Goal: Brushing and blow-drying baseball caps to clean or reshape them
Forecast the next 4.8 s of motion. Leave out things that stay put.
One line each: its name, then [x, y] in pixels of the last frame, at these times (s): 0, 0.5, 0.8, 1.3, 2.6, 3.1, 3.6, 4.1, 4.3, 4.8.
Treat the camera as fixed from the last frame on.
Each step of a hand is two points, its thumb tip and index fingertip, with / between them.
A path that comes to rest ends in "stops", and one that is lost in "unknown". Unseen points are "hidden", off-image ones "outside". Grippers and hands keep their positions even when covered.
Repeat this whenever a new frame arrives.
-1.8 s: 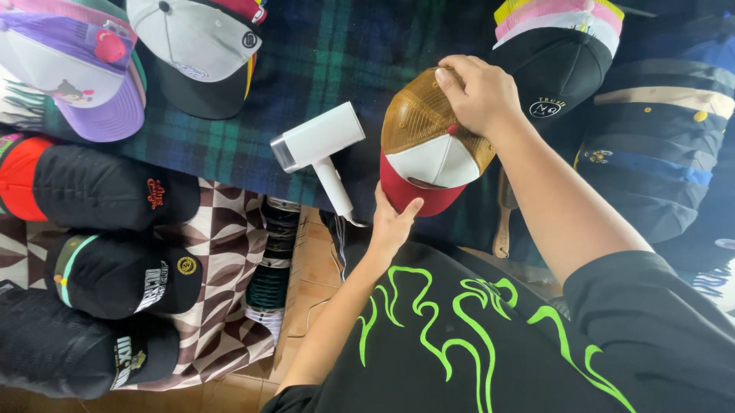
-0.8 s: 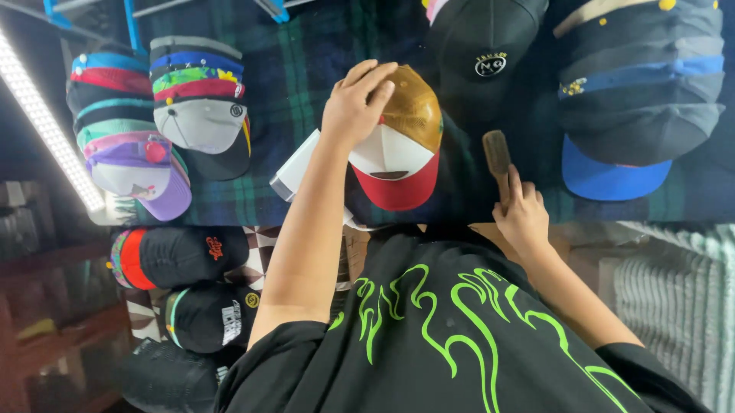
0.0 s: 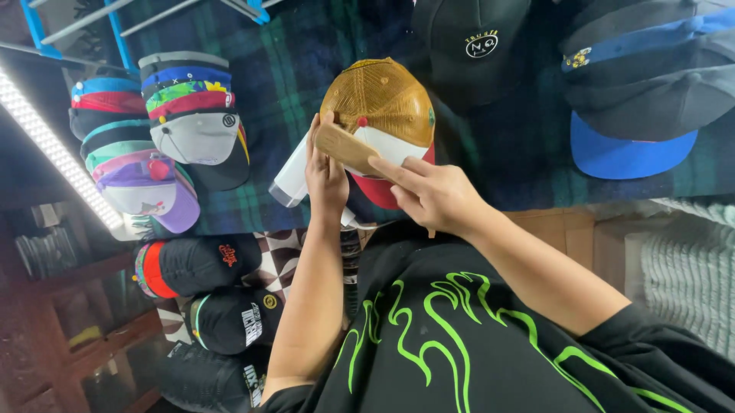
gold, white and red trucker cap: [379, 128] [378, 131] [373, 143] [390, 148] [391, 149] [387, 149] [391, 145] [386, 142] [388, 146] [374, 143]
wooden brush: [362, 158] [374, 158] [466, 140] [417, 271] [336, 180] [445, 253] [355, 198] [392, 201] [460, 156] [347, 173]
left hand: [329, 143]/[328, 112] [334, 138]/[328, 110] [332, 148]/[331, 119] [400, 100]/[407, 71] [390, 95]/[399, 72] [391, 100]/[398, 76] [389, 98]/[402, 70] [389, 99]/[401, 71] [388, 98]/[401, 69] [339, 50]/[387, 47]
right hand: [397, 186]/[374, 161] [408, 184]/[394, 162] [472, 175]/[484, 141] [415, 298]/[426, 274] [350, 192]/[329, 165] [451, 279]/[443, 287] [390, 219]/[362, 201] [384, 226]/[405, 209] [452, 169]/[474, 156] [381, 203]/[367, 184]

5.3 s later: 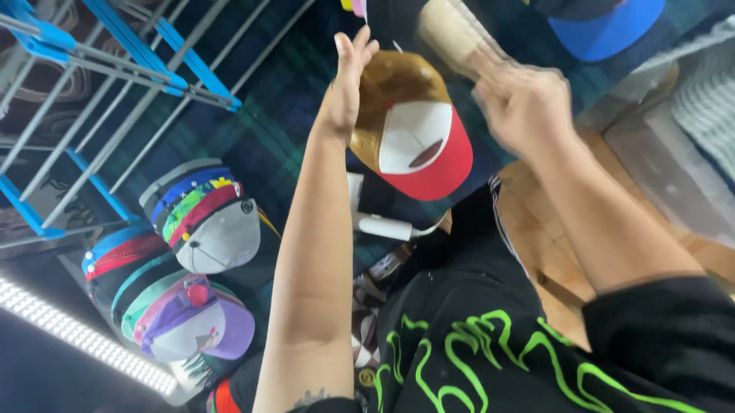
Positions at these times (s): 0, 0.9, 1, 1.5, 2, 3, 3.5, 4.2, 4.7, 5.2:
gold, white and red trucker cap: [408, 126] [407, 127] [411, 126] [412, 126] [414, 126] [419, 127] [419, 132] [411, 139] [395, 136] [406, 127]
wooden brush: [465, 46] [434, 132] [413, 188] [459, 172] [459, 133] [414, 150] [473, 143] [428, 85] [383, 114] [316, 102]
left hand: [337, 41]/[368, 28] [364, 46]/[377, 34] [363, 48]/[375, 35] [373, 50]/[381, 38] [382, 49]/[389, 46] [383, 54]/[391, 53] [391, 60]/[395, 50] [361, 62]/[384, 53] [398, 165]/[341, 153] [422, 170]/[373, 175]
right hand: [480, 86]/[471, 54] [462, 165]/[453, 149] [450, 201]/[428, 196] [499, 179]/[474, 175] [446, 166]/[468, 137] [424, 190]/[421, 165] [476, 176]/[479, 151] [452, 136]/[441, 96] [422, 114]/[412, 116] [356, 90]/[349, 107]

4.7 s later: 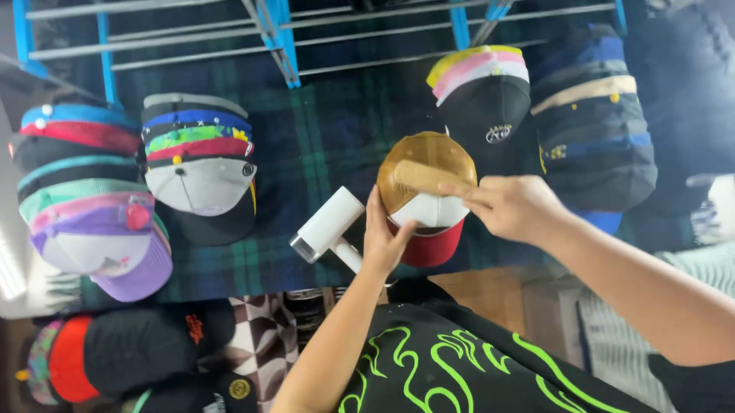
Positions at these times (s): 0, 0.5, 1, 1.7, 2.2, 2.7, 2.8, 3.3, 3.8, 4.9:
wooden brush: [436, 181] [392, 138] [380, 214] [500, 194] [456, 108] [446, 154] [446, 151] [443, 162] [383, 162] [432, 135]
left hand: [414, 222]/[375, 184] [425, 237]/[380, 215] [423, 237]/[390, 233] [428, 232]/[380, 214] [439, 230]/[378, 203] [438, 231]/[379, 207] stops
right hand: [466, 201]/[456, 197] [431, 153]/[413, 158] [373, 196]/[379, 188] [522, 220]/[517, 204] [472, 140]/[471, 118] [476, 163]/[479, 168] [484, 163]/[492, 164] [485, 168]/[479, 166] [414, 165]/[395, 167] [462, 146]/[442, 136]

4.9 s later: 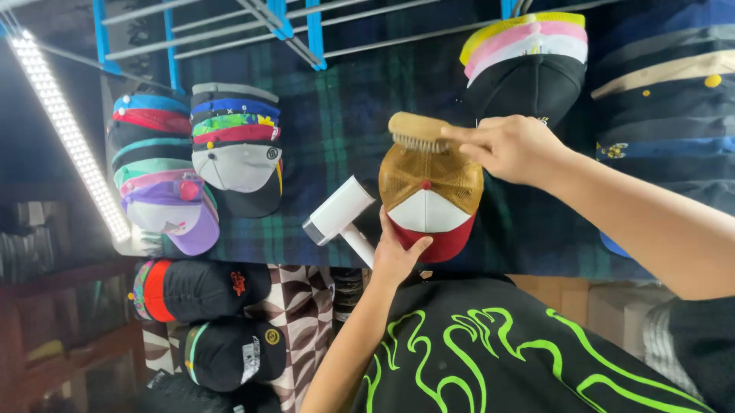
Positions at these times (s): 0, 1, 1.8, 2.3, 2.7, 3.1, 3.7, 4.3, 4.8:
wooden brush: [432, 133] [510, 212] [424, 285] [378, 251] [481, 296] [478, 231] [529, 254] [545, 214] [527, 221]
left hand: [432, 235]/[379, 202] [424, 236]/[385, 212] [399, 225]/[392, 209] [369, 209]/[394, 217] [363, 210]/[395, 226] [393, 228]/[391, 231] [379, 246]/[378, 247] [374, 232]/[342, 235] [380, 237]/[344, 239]
right hand: [465, 146]/[443, 134] [480, 245]/[497, 222] [416, 305]/[424, 288] [391, 262]/[382, 241] [471, 311]/[478, 298] [458, 248]/[473, 232] [520, 280]/[521, 274] [531, 251]/[557, 225] [453, 255]/[464, 208]

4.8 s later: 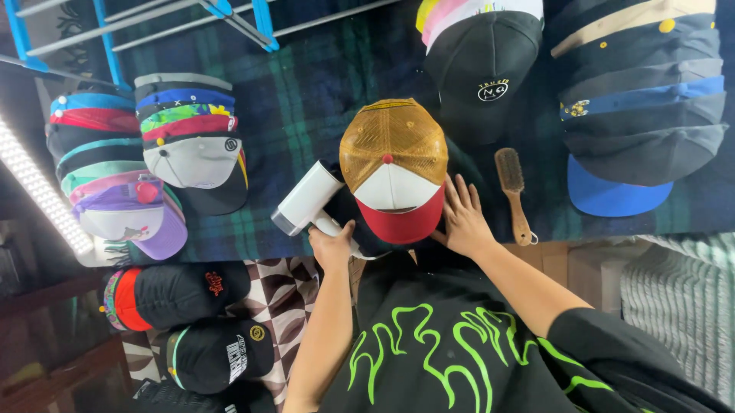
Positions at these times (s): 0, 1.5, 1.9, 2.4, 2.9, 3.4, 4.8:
gold, white and red trucker cap: [393, 171] [393, 171] [399, 172] [402, 170] [403, 169] [413, 157] [430, 153]
white handheld dryer: [310, 203] [442, 204] [434, 227] [433, 217] [456, 150] [420, 67] [475, 92]
left hand: [355, 224]/[318, 229] [418, 285]/[408, 224] [372, 151]/[363, 127] [373, 156]/[373, 130] [362, 158]/[358, 134] [386, 178]/[340, 151] [397, 217]/[362, 186]
right hand: [429, 235]/[435, 186] [409, 214]/[434, 187] [418, 248]/[423, 247] [435, 240]/[442, 254] [461, 178]/[477, 192] [426, 105]/[434, 92] [513, 135]/[518, 109]

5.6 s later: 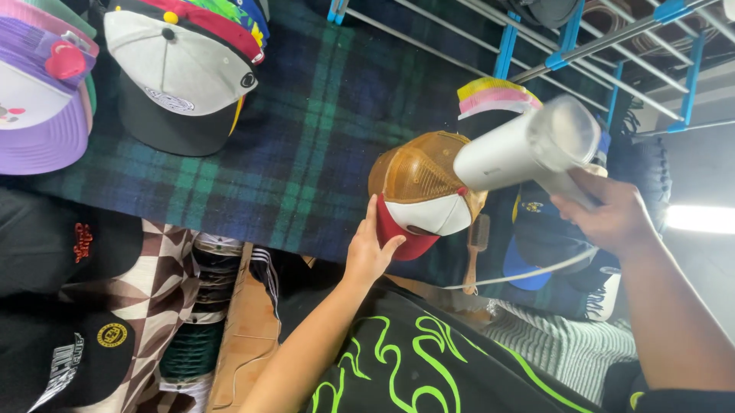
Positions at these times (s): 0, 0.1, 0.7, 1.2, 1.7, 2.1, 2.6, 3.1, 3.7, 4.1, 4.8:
gold, white and red trucker cap: [426, 193] [427, 193] [422, 218] [421, 210] [428, 196] [427, 199] [440, 199] [458, 204] [456, 206] [451, 206] [447, 208]
white handheld dryer: [531, 153] [510, 138] [367, 180] [320, 173] [373, 115] [451, 78] [540, 140] [531, 164] [528, 182] [517, 200] [496, 256]
left hand: [403, 238]/[372, 195] [403, 237]/[371, 196] [400, 237]/[366, 201] [407, 234]/[371, 201] [403, 239]/[371, 204] [403, 239]/[370, 204] [406, 229]/[396, 173] [484, 177]/[488, 155] [471, 171]/[480, 154] [468, 171]/[477, 154] [451, 173]/[463, 169]
right hand: [557, 198]/[565, 168] [538, 186]/[544, 148] [413, 198]/[383, 174] [357, 181]/[362, 174] [383, 114]/[397, 107] [481, 74]/[468, 61] [568, 173]/[562, 144] [548, 197]/[544, 173] [527, 218]/[529, 200] [510, 233]/[512, 214] [469, 293]/[496, 278]

